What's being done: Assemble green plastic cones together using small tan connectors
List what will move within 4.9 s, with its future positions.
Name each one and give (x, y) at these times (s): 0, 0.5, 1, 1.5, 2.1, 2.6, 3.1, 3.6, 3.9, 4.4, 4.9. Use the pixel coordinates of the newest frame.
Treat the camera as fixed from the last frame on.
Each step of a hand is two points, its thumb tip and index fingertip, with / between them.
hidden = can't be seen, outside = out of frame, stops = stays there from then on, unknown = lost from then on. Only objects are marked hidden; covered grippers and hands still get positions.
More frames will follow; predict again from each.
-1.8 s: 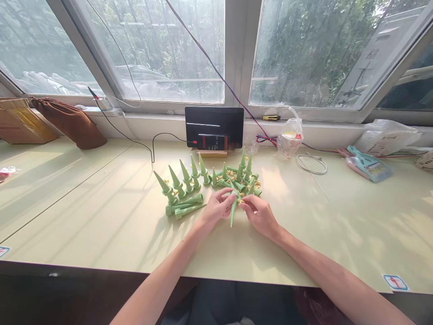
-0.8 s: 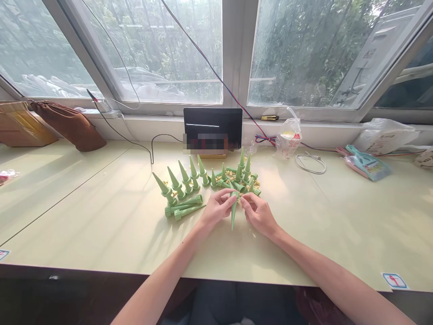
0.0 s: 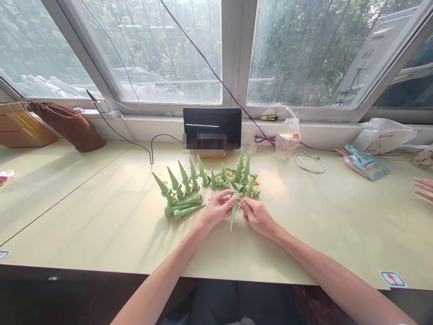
green plastic cone: (233, 211) (234, 212) (232, 210) (222, 202) (223, 206) (223, 205) (224, 206) stops
small tan connector: (240, 202) (240, 206) (240, 203) (234, 207) (232, 205) hidden hidden hidden hidden hidden hidden
left hand: (238, 197)/(240, 197) (240, 199)/(241, 197) (239, 199)/(239, 194) (225, 193)/(223, 191) (225, 196)/(224, 195) (222, 190)/(221, 193) (223, 190)/(222, 195) (225, 192)/(225, 197) (230, 196)/(230, 201) (231, 197)/(231, 205) (232, 198)/(231, 207)
right hand: (241, 201)/(245, 213) (240, 200)/(243, 212) (241, 197)/(243, 211) (236, 202)/(238, 209) (237, 207)/(235, 215) (236, 210)/(233, 215) (235, 210)/(231, 214) (237, 210)/(237, 214) (237, 204)/(236, 207) (238, 203)/(235, 204) (238, 203)/(235, 202)

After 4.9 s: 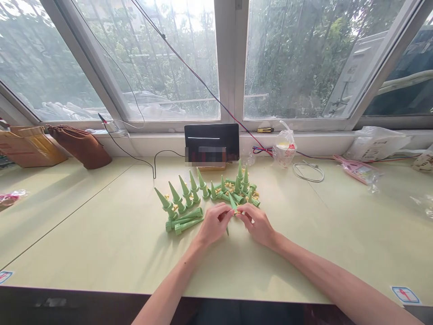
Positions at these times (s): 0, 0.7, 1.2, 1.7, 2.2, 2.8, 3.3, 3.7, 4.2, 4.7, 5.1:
left hand: (233, 210)/(232, 219) (226, 206)/(225, 205) (225, 206)/(224, 210) (226, 205)/(227, 205) (229, 204)/(227, 203) (231, 206)/(230, 205) (231, 206)/(230, 205) (232, 206)/(231, 206) (234, 207)/(233, 207) (234, 207)/(233, 206) (235, 210)/(233, 204)

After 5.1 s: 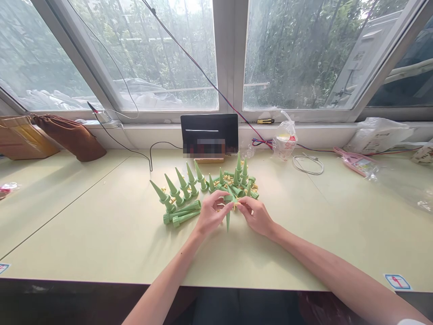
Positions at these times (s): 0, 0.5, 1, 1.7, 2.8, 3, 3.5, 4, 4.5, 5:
right hand: (239, 205)/(237, 208) (239, 204)/(238, 205) (240, 203)/(240, 210) (241, 203)/(245, 213) (238, 204)/(239, 207) (238, 204)/(240, 209) (238, 205)/(239, 207) (240, 202)/(245, 213) (240, 203)/(245, 212) (238, 205)/(240, 208)

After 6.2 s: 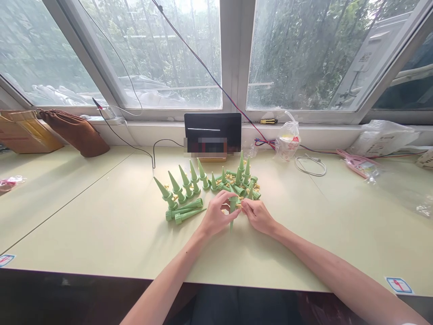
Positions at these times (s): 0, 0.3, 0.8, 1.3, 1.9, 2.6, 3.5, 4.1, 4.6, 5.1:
green plastic cone: (233, 208) (231, 206) (233, 208) (232, 206) (232, 207) (233, 208) (233, 208) (232, 195) (235, 190) (233, 191)
left hand: (241, 209)/(240, 199) (239, 207)/(238, 197) (241, 209)/(240, 199) (239, 208)/(237, 197) (241, 209)/(239, 198) (240, 209)/(240, 199) (241, 208)/(239, 198) (228, 183)/(227, 184) (234, 182)/(232, 183) (220, 194)/(220, 194)
right hand: (242, 202)/(248, 214) (239, 204)/(241, 208) (243, 202)/(248, 213) (240, 203)/(241, 209) (243, 203)/(248, 213) (242, 201)/(248, 213) (241, 198)/(248, 213) (240, 203)/(249, 213) (240, 207)/(253, 216) (239, 208)/(252, 218)

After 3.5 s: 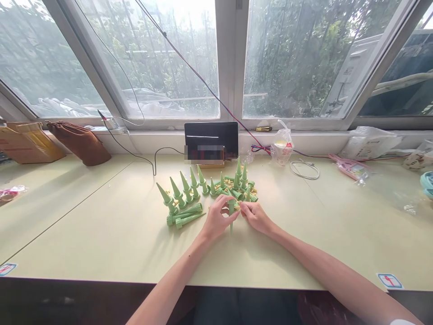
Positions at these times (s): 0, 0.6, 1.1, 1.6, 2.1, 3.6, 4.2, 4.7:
green plastic cone: (231, 210) (230, 199) (234, 194) stops
green plastic cone: (188, 219) (188, 219) (188, 219) (188, 219) (190, 218) (213, 190) (214, 191) (221, 194)
left hand: (239, 212)/(237, 202) (227, 187)/(226, 189) (233, 187)/(231, 188) (219, 199)/(219, 199) (192, 218)/(194, 219) (219, 186)/(220, 188) (218, 185)/(220, 189) (223, 190)/(227, 193)
right hand: (240, 202)/(247, 217) (238, 207)/(248, 217) (239, 210)/(251, 219) (238, 212)/(250, 221) (239, 212)/(251, 220) (225, 216)/(224, 219) (224, 223)/(226, 227) (229, 209)/(228, 209)

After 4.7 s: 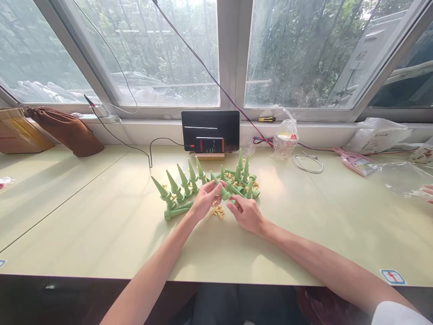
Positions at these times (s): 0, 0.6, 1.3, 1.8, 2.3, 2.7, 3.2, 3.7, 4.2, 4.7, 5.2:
small tan connector: hidden hidden (221, 213) (221, 213) (224, 208) (232, 195) stops
left hand: (223, 184)/(227, 187) (226, 188)/(229, 189) (224, 184)/(226, 188) (224, 184)/(227, 188) (224, 185)/(227, 187) (227, 186)/(228, 188) (229, 187)/(231, 191) stops
right hand: (229, 204)/(228, 203) (229, 203)/(230, 207) (224, 220)/(225, 220) (224, 219)/(226, 221) (230, 211)/(228, 216) (238, 196)/(234, 199) (238, 197)/(234, 199) (237, 197)/(233, 200) (237, 197)/(236, 203) (235, 197)/(233, 198) (233, 199)/(232, 198)

